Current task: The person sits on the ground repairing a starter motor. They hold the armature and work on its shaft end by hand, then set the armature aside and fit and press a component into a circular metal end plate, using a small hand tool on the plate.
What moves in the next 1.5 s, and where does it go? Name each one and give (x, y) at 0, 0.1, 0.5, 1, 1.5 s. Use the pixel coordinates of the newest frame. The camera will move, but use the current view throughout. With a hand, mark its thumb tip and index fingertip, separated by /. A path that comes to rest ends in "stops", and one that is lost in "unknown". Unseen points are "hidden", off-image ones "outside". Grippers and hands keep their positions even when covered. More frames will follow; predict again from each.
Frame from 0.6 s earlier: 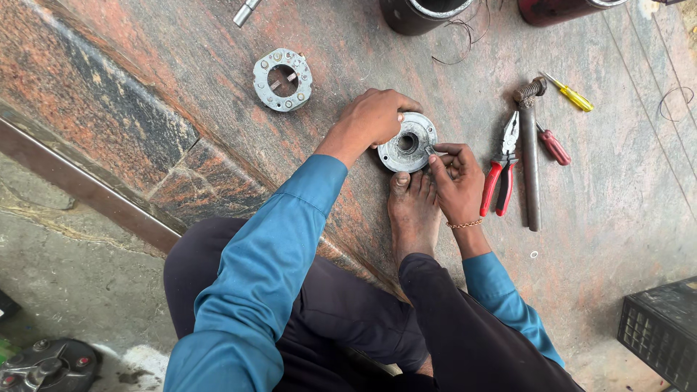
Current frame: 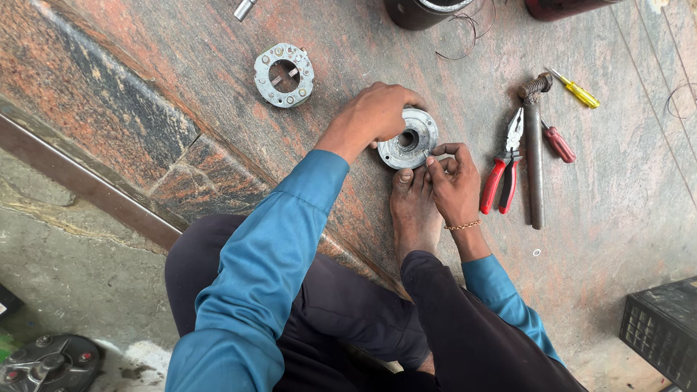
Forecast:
small thin metal tool: (435, 156) (437, 155) (428, 161) (427, 156) (419, 153)
left hand: (389, 122)/(419, 110) (394, 116)/(411, 106) (391, 119)/(399, 105) (412, 116)/(411, 108) (410, 113)/(413, 106)
right hand: (429, 159)/(437, 154) (431, 156)/(439, 153) (425, 165)/(431, 160) (426, 158)/(428, 152) (421, 154)/(420, 150)

